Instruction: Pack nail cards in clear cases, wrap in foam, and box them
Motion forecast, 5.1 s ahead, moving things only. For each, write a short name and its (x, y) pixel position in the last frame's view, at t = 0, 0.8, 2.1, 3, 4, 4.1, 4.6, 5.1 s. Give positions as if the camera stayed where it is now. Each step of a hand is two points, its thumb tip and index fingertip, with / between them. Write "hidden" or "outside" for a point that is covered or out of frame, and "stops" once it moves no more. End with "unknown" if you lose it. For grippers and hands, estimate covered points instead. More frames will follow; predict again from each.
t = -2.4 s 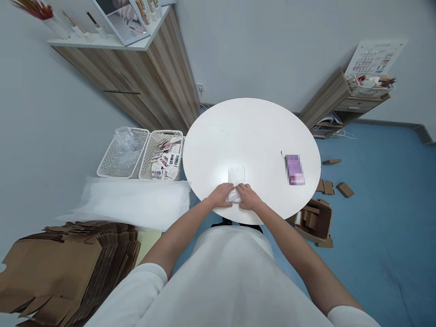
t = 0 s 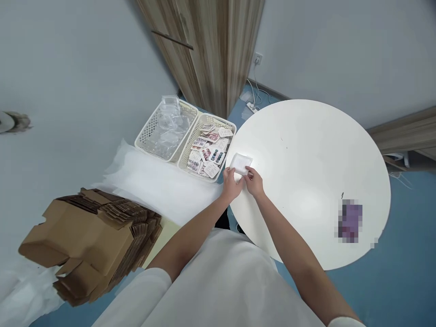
brown cardboard mailer box: (78, 243) (78, 243) (85, 246) (45, 271) (205, 239) (238, 237) (306, 228) (297, 211)
left hand: (243, 179)/(236, 169) (237, 211)/(235, 204) (105, 277)/(107, 271) (57, 307)/(79, 289) (169, 277)/(154, 250) (208, 268)/(194, 241) (269, 228)/(269, 220) (267, 208)/(264, 199)
right hand: (247, 177)/(246, 168) (260, 207)/(258, 195) (121, 220)/(125, 216) unknown

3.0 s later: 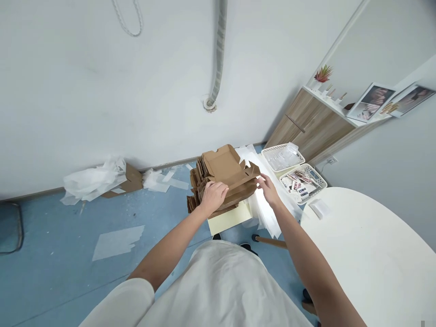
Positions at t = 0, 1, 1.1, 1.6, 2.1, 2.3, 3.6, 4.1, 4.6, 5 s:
brown cardboard mailer box: (228, 171) (327, 217) (348, 234) (384, 296) (366, 283) (371, 280) (363, 279) (365, 278) (351, 268) (352, 266)
left hand: (227, 189)/(229, 191) (294, 223)/(285, 203) (315, 240)/(308, 218) (343, 268)/(342, 263) (336, 256)/(332, 248) (342, 271)/(346, 254) (335, 281)/(363, 275) (339, 283)/(362, 273) (320, 252)/(320, 240) (329, 255)/(330, 247)

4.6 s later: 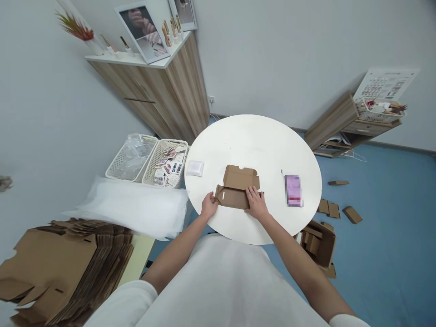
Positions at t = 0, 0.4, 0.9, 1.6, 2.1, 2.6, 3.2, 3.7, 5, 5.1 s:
brown cardboard mailer box: (238, 188) (237, 187) (237, 188) (235, 192) (234, 191) (239, 193) (246, 196) (253, 195) (254, 187) (254, 187)
left hand: (216, 202)/(213, 192) (217, 201)/(217, 192) (221, 198)/(219, 192) (219, 200)/(218, 192) (220, 213)/(224, 186) (226, 215)/(229, 188) (233, 213)/(229, 194) (238, 212)/(238, 203) (240, 210)/(229, 198) (229, 206)/(220, 196)
right hand: (247, 210)/(246, 189) (243, 209)/(242, 188) (242, 212)/(243, 189) (235, 216)/(240, 192) (234, 214)/(242, 194) (254, 212)/(258, 204) (260, 211)/(261, 207) (266, 212)/(267, 206) (271, 209)/(278, 201) (267, 209)/(274, 199)

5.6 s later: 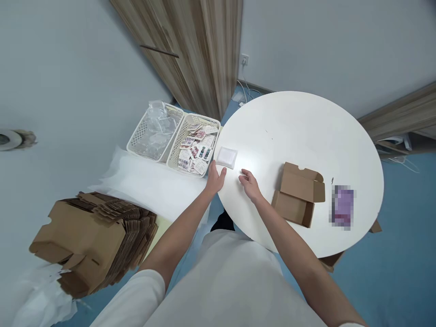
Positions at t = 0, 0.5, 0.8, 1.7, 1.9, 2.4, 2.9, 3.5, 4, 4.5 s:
white foam-wrapped case: (226, 158) (230, 163) (243, 182) (292, 208) (294, 210) (295, 211) (295, 211) hidden hidden hidden
brown cardboard mailer box: (298, 195) (298, 195) (298, 195) (298, 195) (298, 195) (296, 195) (296, 201) (288, 212) stops
left hand: (224, 169)/(215, 160) (225, 166)/(223, 163) (234, 186)/(233, 183) (283, 214)/(284, 212) (286, 213)/(286, 210) (286, 184)/(287, 187) (277, 192)/(281, 192) (279, 212)/(270, 195) (275, 208)/(271, 205) (278, 207)/(266, 198)
right hand: (241, 176)/(241, 170) (235, 170)/(235, 165) (248, 191)/(249, 187) (298, 221)/(294, 212) (301, 220)/(297, 211) (332, 193)/(313, 187) (339, 205)/(314, 197) (316, 222)/(309, 209) (311, 221)/(306, 214) (318, 230)/(313, 226)

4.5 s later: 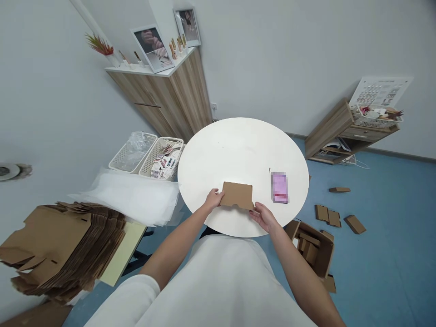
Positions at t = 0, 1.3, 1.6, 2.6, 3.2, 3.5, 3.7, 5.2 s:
brown cardboard mailer box: (236, 196) (239, 193) (238, 193) (238, 195) (232, 198) (231, 203) (231, 203) (374, 278)
left hand: (224, 191)/(219, 190) (225, 191)/(225, 182) (225, 191)/(224, 181) (222, 193)/(221, 189) (219, 203)/(218, 198) (218, 203)/(216, 196) (219, 204)/(219, 194) (349, 275)/(349, 251)
right hand: (255, 204)/(254, 204) (255, 192)/(250, 191) (255, 190)/(254, 186) (254, 196)/(254, 192) (243, 208)/(245, 204) (243, 212)/(250, 206) (241, 213)/(248, 205) (381, 301)/(393, 305)

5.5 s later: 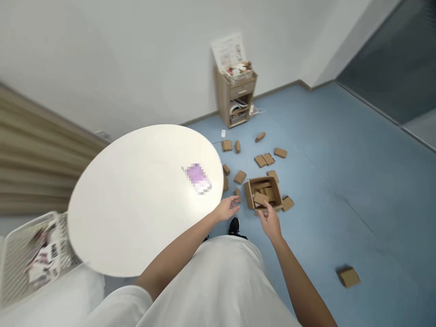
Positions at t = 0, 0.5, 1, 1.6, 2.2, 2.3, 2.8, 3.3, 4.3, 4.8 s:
white card of dark nails: (52, 252) (52, 252) (52, 252) (52, 252) (52, 256) (54, 255) (57, 252) (35, 263) (109, 252) (125, 248)
left hand: (239, 209)/(239, 197) (146, 247)/(148, 236) unknown
right hand: (261, 212)/(264, 201) (163, 239)/(162, 233) (129, 260)/(123, 258) (73, 266)/(70, 264) (58, 253)/(51, 251) (62, 251)/(54, 247) (63, 251)/(59, 243) (36, 269)/(44, 251) (114, 252)/(123, 242) (132, 241)/(138, 231)

